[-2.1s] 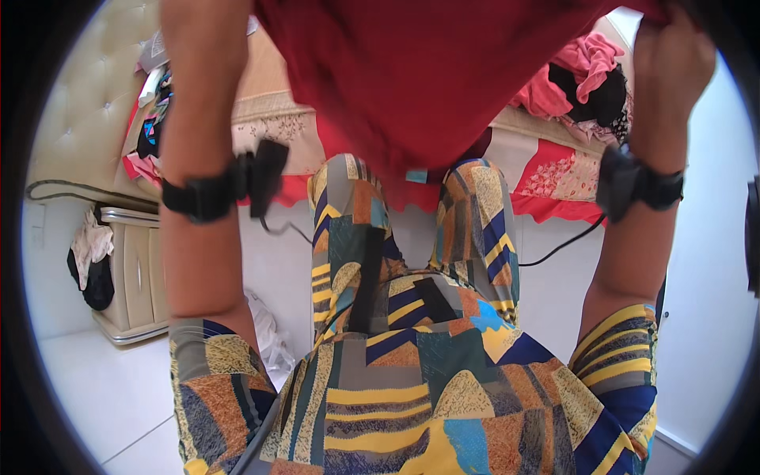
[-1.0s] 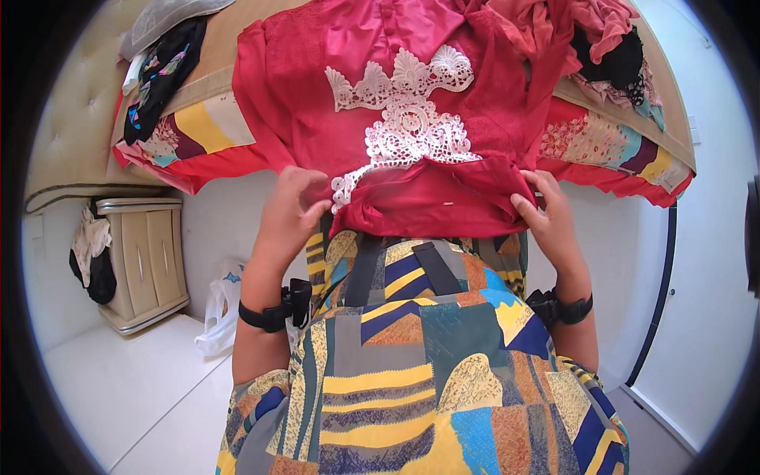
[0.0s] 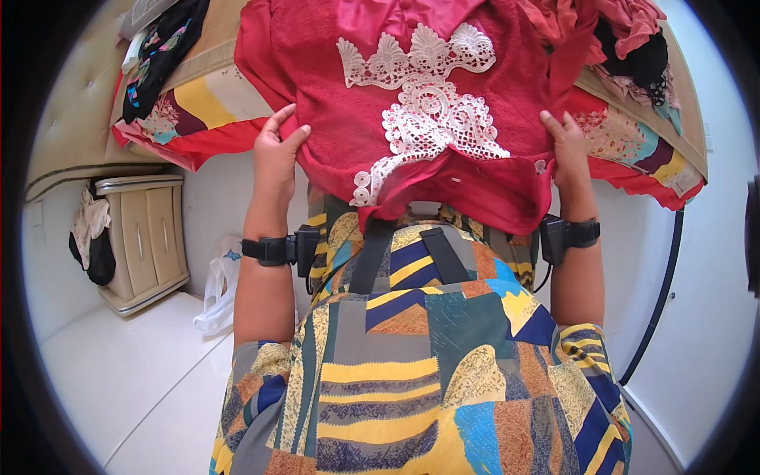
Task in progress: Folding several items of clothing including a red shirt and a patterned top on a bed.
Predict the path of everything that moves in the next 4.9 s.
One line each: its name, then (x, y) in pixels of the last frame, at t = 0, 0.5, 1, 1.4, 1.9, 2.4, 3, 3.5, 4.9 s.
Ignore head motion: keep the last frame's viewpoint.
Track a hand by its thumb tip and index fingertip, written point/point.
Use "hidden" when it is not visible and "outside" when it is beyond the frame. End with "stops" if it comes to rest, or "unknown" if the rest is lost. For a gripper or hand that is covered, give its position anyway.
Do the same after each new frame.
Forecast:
left hand: (306, 123)/(296, 106) (274, 150)/(266, 132) (379, 214)/(398, 171) (367, 187)/(391, 173) (401, 197)/(394, 160) (427, 171)/(438, 132) (464, 160)/(466, 143) (474, 169)/(478, 143) (388, 182)/(408, 155)
right hand: (546, 114)/(546, 111) (576, 139)/(585, 128) (481, 182)/(481, 141) (488, 164)/(482, 140) (490, 162)/(484, 138) (489, 163)/(485, 139) (493, 163)/(489, 143) (492, 154)/(491, 143) (496, 153)/(492, 137)

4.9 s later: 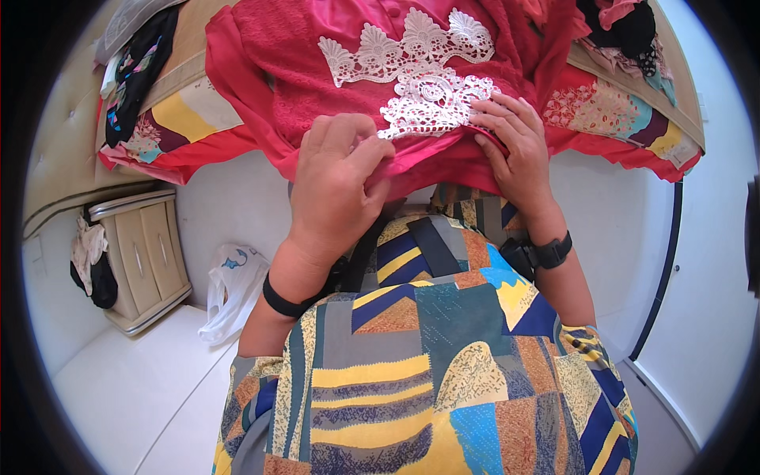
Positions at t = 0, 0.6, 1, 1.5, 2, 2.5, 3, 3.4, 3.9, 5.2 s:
red shirt with white lace: (401, 81) (398, 83) (399, 85) (399, 84) (399, 86) (396, 86) (393, 87) (388, 92) (384, 98) (397, 102)
left hand: (371, 175)/(388, 145) (379, 187)/(374, 175) (371, 196)/(372, 174) (376, 207)/(371, 195) (362, 185)/(360, 185) (349, 185)/(350, 180) (290, 126)/(278, 122) (235, 129)/(243, 113) (213, 154)/(218, 137) (178, 184)/(169, 152)

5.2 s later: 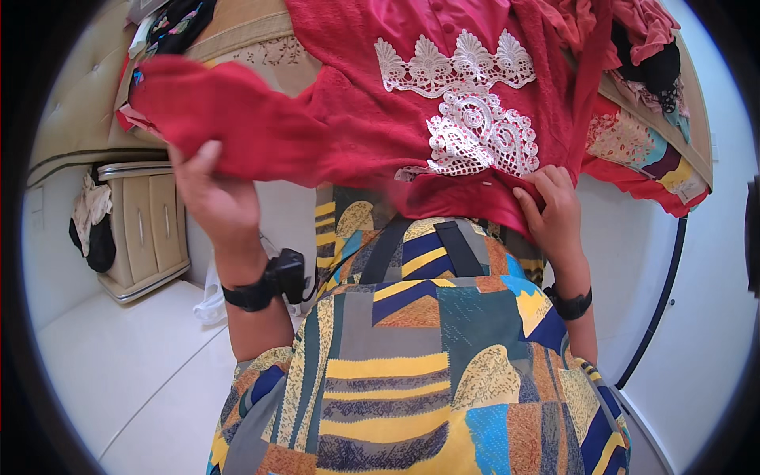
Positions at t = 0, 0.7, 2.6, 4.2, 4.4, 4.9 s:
red shirt with white lace: (445, 104) (452, 109) (455, 108) (474, 96) (472, 94) (460, 97)
left hand: (210, 149)/(203, 115) (358, 159)/(365, 139) (369, 182)/(380, 151) (395, 184)/(402, 155) (396, 183)/(403, 155) (399, 178)/(405, 152)
right hand: (522, 192)/(528, 183) (540, 183)/(545, 169) (561, 149)/(564, 137) (651, 147)/(642, 120) (644, 150)/(635, 124) (629, 141)/(622, 127)

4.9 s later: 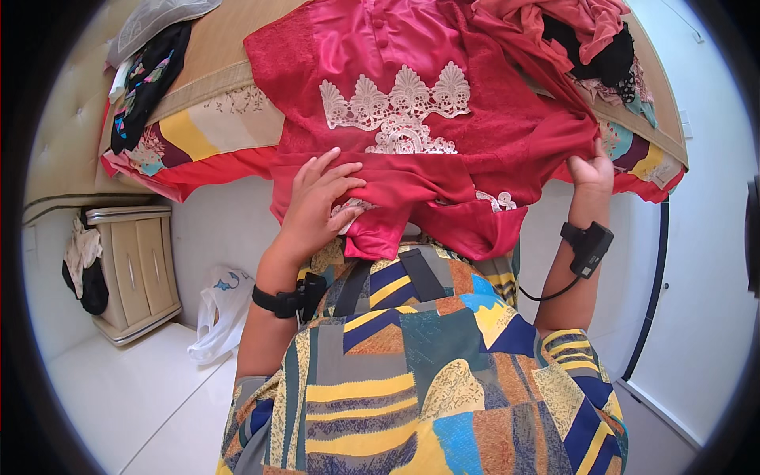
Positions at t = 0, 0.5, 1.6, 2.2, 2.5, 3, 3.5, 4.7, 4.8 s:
red shirt with white lace: (410, 125) (388, 135) (381, 149) (379, 151) (382, 150) stops
left hand: (358, 212)/(360, 186) (350, 207)/(362, 169) (393, 256)/(402, 229) (304, 193)/(296, 194) (288, 187)/(291, 159) (254, 190)/(269, 165) (269, 181)/(274, 163) (273, 176)/(265, 170) (272, 177)/(264, 171)
right hand: (588, 138)/(580, 125) (464, 213)/(454, 200) (483, 174)/(471, 171) (486, 171)/(481, 155) (481, 164)/(478, 143) (535, 133)/(531, 129) (513, 128)/(513, 112) (463, 190)/(465, 153) (465, 192)/(463, 160)

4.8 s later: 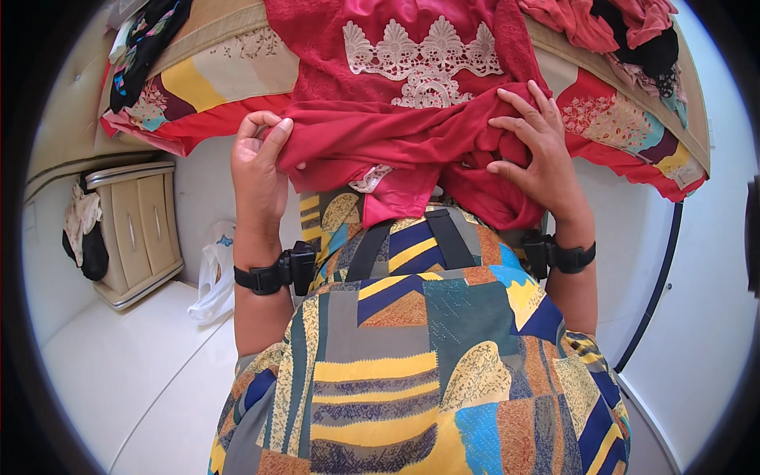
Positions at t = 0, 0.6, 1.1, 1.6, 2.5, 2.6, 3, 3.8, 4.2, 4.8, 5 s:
red shirt with white lace: (418, 101) (417, 103) (420, 104) (422, 94) (418, 75) (418, 76) (418, 76) (421, 79) (416, 73) (400, 8) (400, 8)
left hand: (284, 124)/(275, 118) (264, 131)/(267, 108) (277, 132)/(279, 119) (370, 142)/(367, 101) (317, 123)/(298, 103) (315, 126)/(297, 116) (317, 147)/(305, 130) (278, 139)/(290, 120) (271, 123)/(292, 109) (287, 72)/(275, 69) (305, 56)/(289, 56)
right hand: (497, 158)/(498, 123) (550, 155)/(529, 138) (583, 187)/(570, 182) (484, 150)/(485, 109) (529, 134)/(545, 99) (525, 137)/(548, 102) (529, 167)/(557, 139) (576, 157)/(571, 128) (564, 118)/(546, 93) (528, 52)/(525, 43) (520, 53)/(539, 46)

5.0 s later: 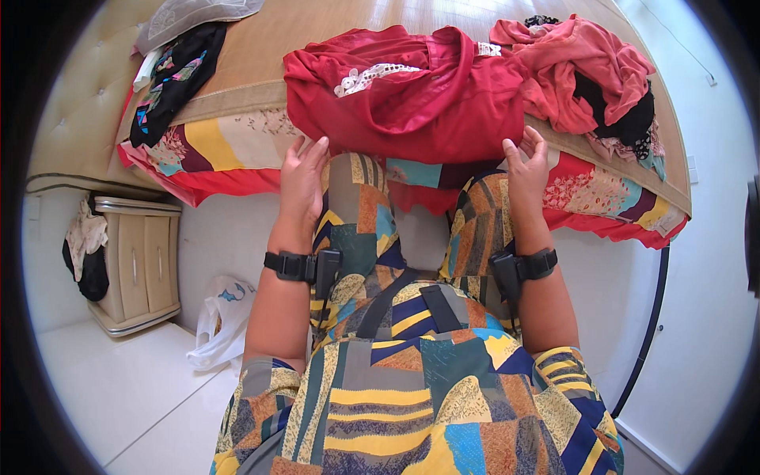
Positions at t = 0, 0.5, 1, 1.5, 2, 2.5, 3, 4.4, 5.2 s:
red shirt with white lace: (406, 97) (402, 101) (426, 176) (411, 94) (427, 157) (375, 163) (419, 133) (571, 55) (571, 55)
left hand: (322, 139)/(306, 133) (336, 127)/(332, 119) (277, 163)/(298, 139) (254, 103)/(247, 68) (339, 192)/(332, 170) (335, 211)/(337, 183) (338, 208)/(357, 182) (222, 106)/(191, 87) (218, 89)/(215, 87)
right hand: (507, 140)/(524, 130) (484, 132)/(500, 126) (581, 179)/(576, 157) (588, 136)/(587, 112) (533, 165)/(533, 143) (372, 268)/(356, 196) (482, 162)/(470, 132) (509, 177)/(510, 169) (508, 182)/(511, 176)

